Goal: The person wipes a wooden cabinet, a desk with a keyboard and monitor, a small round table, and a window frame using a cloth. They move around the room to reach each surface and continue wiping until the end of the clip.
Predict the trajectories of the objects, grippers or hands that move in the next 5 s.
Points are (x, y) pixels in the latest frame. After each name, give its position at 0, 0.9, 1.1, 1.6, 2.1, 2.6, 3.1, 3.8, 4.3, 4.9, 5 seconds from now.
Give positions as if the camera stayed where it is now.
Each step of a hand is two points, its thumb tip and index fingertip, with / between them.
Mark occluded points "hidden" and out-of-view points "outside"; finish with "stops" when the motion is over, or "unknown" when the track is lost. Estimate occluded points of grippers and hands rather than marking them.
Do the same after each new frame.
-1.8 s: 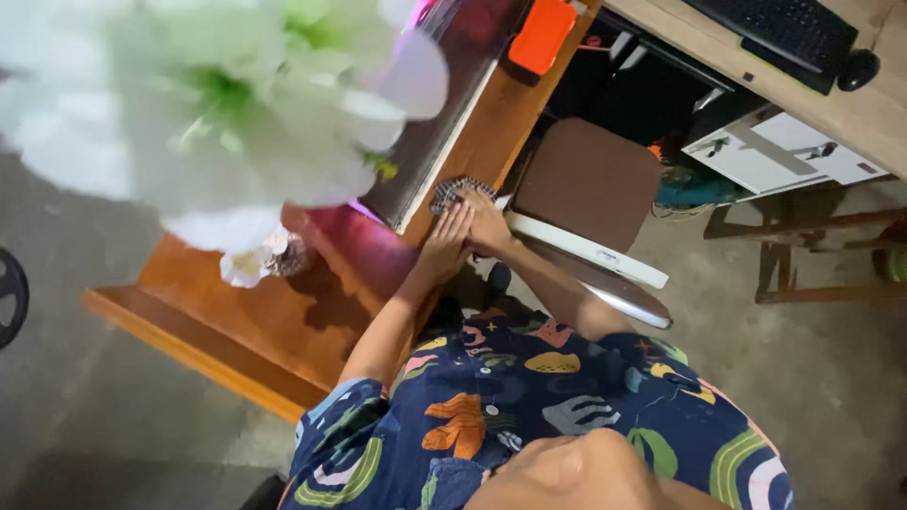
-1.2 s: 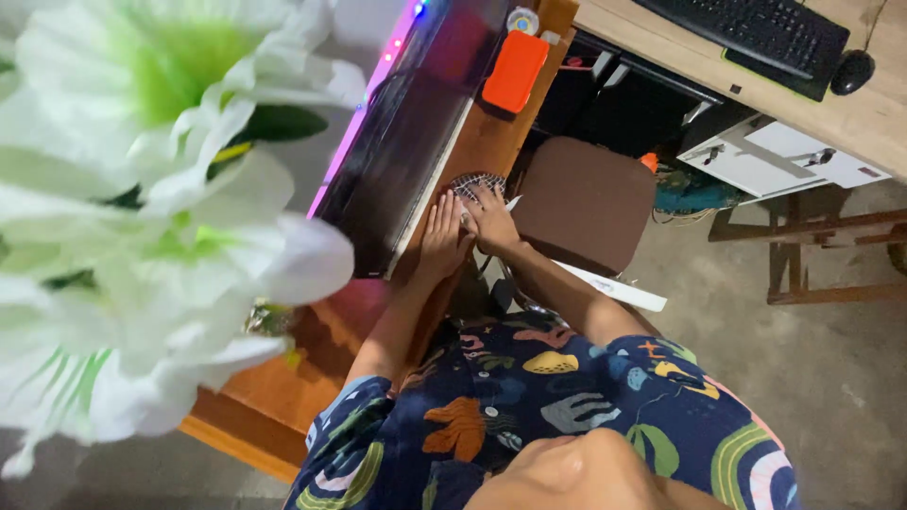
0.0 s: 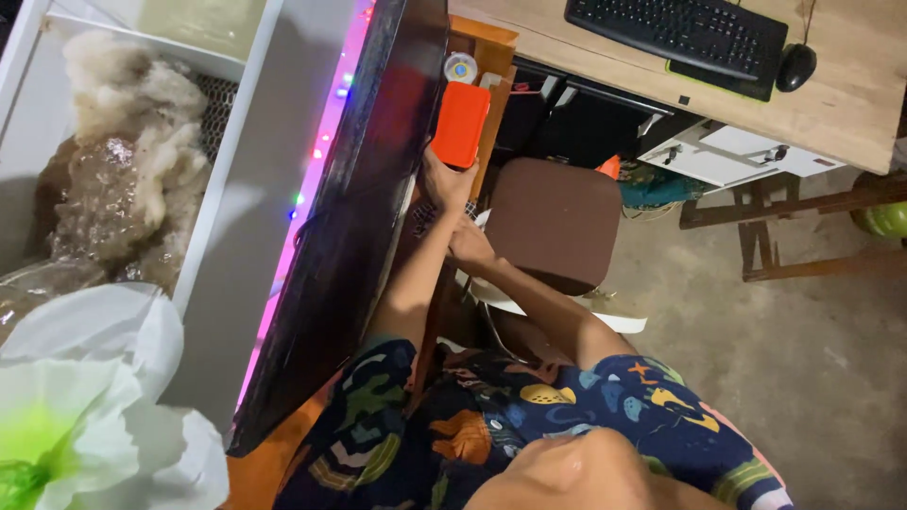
black-and-white checkered cloth: (442, 215) (467, 126) (467, 118) (481, 126) (473, 219) (448, 243) (414, 279) (401, 336) (394, 424) (383, 407) (380, 408)
orange plastic box: (461, 125) (438, 177) (434, 177) (440, 175) (438, 163) (415, 171) stops
left hand: (479, 158)/(426, 135) (456, 213)/(410, 188) (452, 213)/(405, 188) (456, 209)/(410, 185) (453, 199)/(408, 175) (425, 296)/(406, 269) (390, 397)/(386, 370) (387, 415)/(365, 389) (399, 461)/(374, 441) (395, 473)/(373, 449) (392, 472)/(370, 450)
right hand: (433, 249)/(433, 232) (447, 149)/(442, 127) (445, 136)/(443, 117) (470, 133)/(470, 118) (455, 238)/(451, 221) (437, 262)/(429, 248) (412, 302)/(409, 288) (390, 360)/(380, 340) (398, 443)/(379, 435) (383, 426)/(365, 415) (380, 428)/(362, 418)

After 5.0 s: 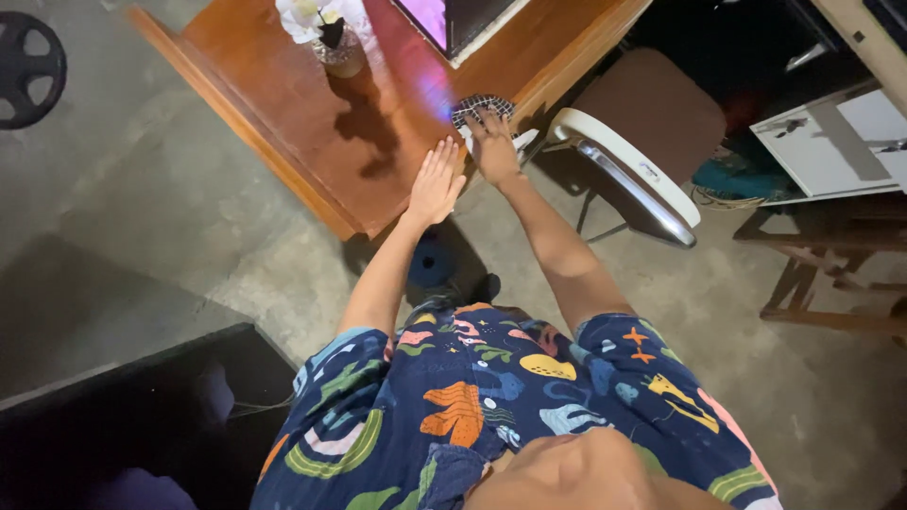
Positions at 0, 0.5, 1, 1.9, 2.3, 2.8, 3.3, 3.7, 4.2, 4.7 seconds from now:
black-and-white checkered cloth: (485, 116) (457, 116) (449, 117) (355, 166) (376, 187) (479, 83) (449, 123) (520, 26) (553, 7) (512, 59)
left hand: (465, 177)/(457, 145) (433, 184)/(429, 175) (381, 113)/(396, 99) (380, 110)/(395, 87) (379, 111)/(398, 89) (388, 108)/(406, 80) (416, 114)/(437, 80) (467, 94)/(477, 58) (478, 101)/(489, 66) (477, 104)/(486, 72)
right hand: (472, 138)/(464, 116) (430, 123)/(425, 101) (423, 127)/(426, 110) (309, 165)/(299, 154) (353, 202)/(344, 190) (461, 84)/(469, 63) (418, 123)/(424, 107) (497, 36)/(499, 13) (531, 14)/outside (493, 73)/(487, 55)

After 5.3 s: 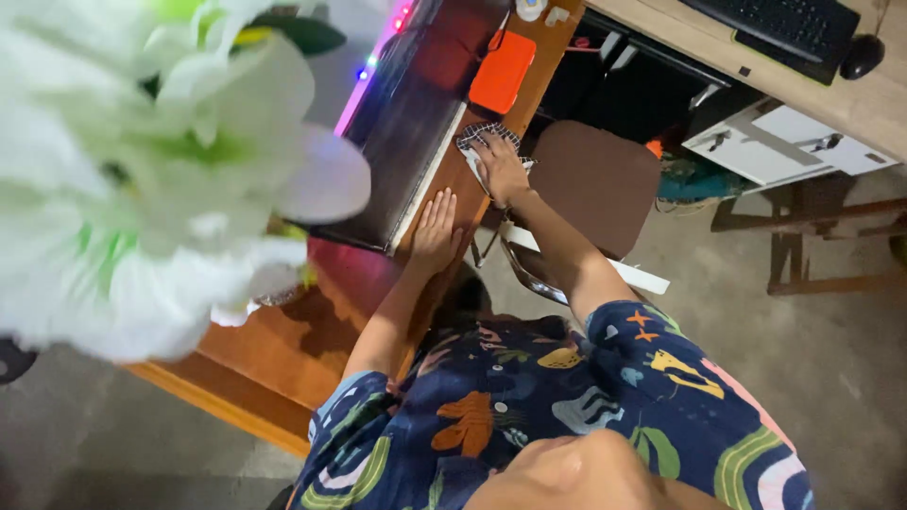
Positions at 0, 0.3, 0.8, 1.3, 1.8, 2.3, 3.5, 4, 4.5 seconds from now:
black-and-white checkered cloth: (486, 143) (481, 179) (508, 135) (527, 149) (536, 112) (544, 52) (528, 153) (484, 204) (453, 230)
orange plastic box: (502, 72) (502, 72) (502, 72) (502, 72) (502, 75) (495, 95) (509, 70) stops
left hand: (460, 233)/(455, 196) (466, 219)/(458, 186) (505, 146)/(471, 109) (529, 107)/(471, 76) (523, 100)/(481, 79) (515, 118)/(473, 94) (521, 116)/(476, 86) (462, 258)/(463, 224) (439, 286)/(424, 257)
right hand: (474, 162)/(468, 143) (469, 195)/(459, 180) (489, 153)/(485, 141) (501, 157)/(499, 154) (508, 125)/(513, 128) (531, 66)/(525, 50) (508, 165)/(502, 154) (474, 221)/(465, 211) (430, 245)/(425, 224)

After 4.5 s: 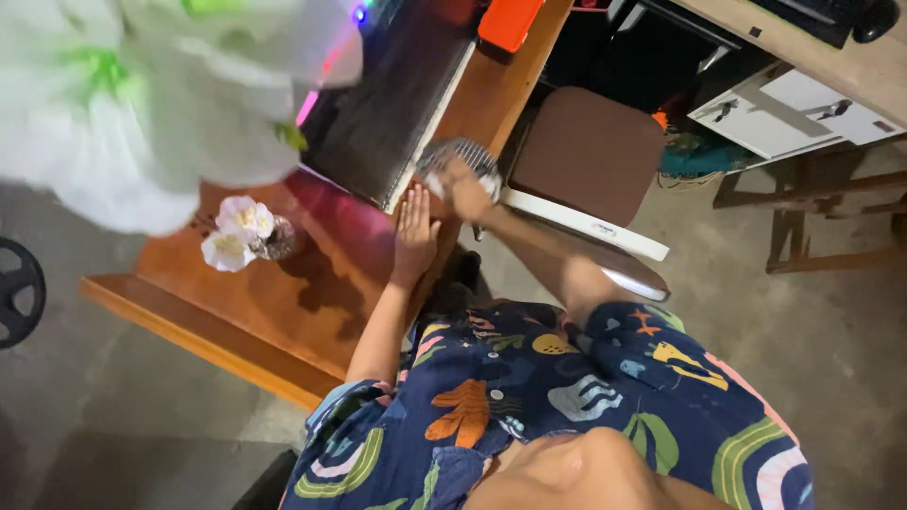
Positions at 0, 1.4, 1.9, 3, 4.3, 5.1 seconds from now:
black-and-white checkered cloth: (458, 166) (443, 232) (426, 252) (365, 249) (421, 292) (656, 342)
left hand: (443, 220)/(428, 189) (443, 305)/(423, 277) (440, 307)/(419, 278) (314, 288)/(310, 258) (362, 294)/(355, 266) (635, 317)/(660, 296)
right hand: (435, 180)/(430, 160) (439, 243)/(423, 237) (420, 269)/(405, 258) (341, 264)/(329, 247) (414, 304)/(401, 288) (669, 330)/(675, 315)

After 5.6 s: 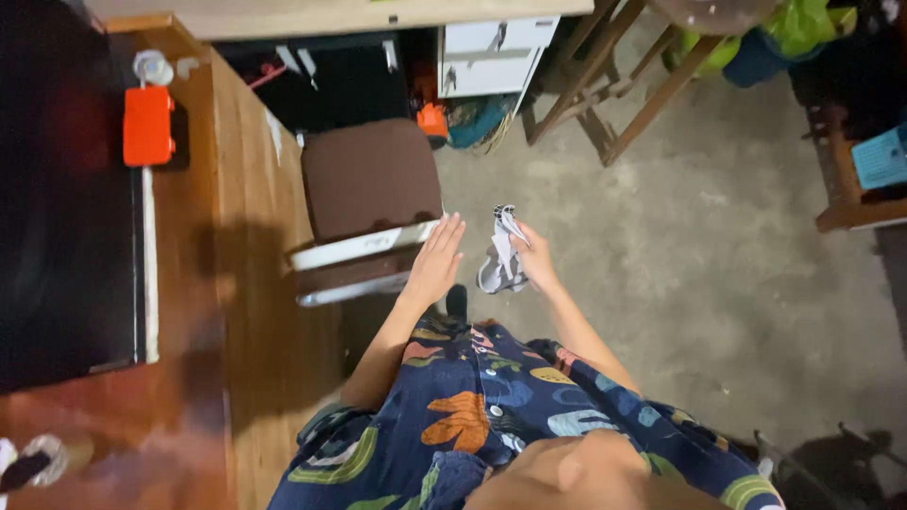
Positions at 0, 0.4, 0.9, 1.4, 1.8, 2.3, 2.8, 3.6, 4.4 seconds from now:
black-and-white checkered cloth: (502, 252) (530, 196) (571, 91) (513, 19) outside outside outside outside outside
left hand: (460, 253)/(464, 223) (477, 191)/(478, 158) (501, 125)/(489, 89) (467, 40)/(447, 5) (370, 1)/outside outside outside outside outside
right hand: (513, 234)/(512, 219) (541, 175)/(541, 161) (575, 72)/(572, 62) outside outside outside outside outside outside

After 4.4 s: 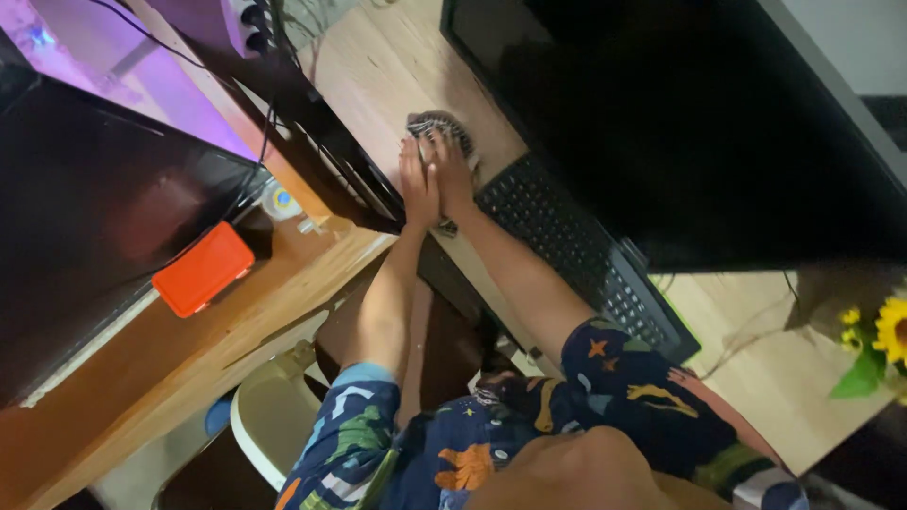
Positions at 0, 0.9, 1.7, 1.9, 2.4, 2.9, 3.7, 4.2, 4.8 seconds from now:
black-and-white checkered cloth: (441, 139) (526, 297) (625, 410) (656, 435) (713, 444) (712, 438) (728, 439) (707, 405) (795, 425)
black computer mouse: (660, 353) (660, 353) (660, 353) (660, 353) (669, 356) (678, 360) (676, 354) (697, 352) (713, 349)
left hand: (434, 163)/(414, 135) (516, 298)/(515, 270) (590, 400)/(607, 380) (615, 417)/(638, 401) (691, 408)/(726, 371) (704, 402)/(736, 368) (700, 385)/(716, 346) (712, 375)/(735, 339) (743, 345)/(780, 325)
right hand: (426, 146)/(432, 120) (498, 314)/(502, 292) (602, 410)/(618, 393) (635, 430)/(653, 413) (688, 436)/(712, 424) (686, 431)/(705, 418) (705, 429)/(727, 415) (683, 399)/(699, 380) (773, 403)/(802, 399)

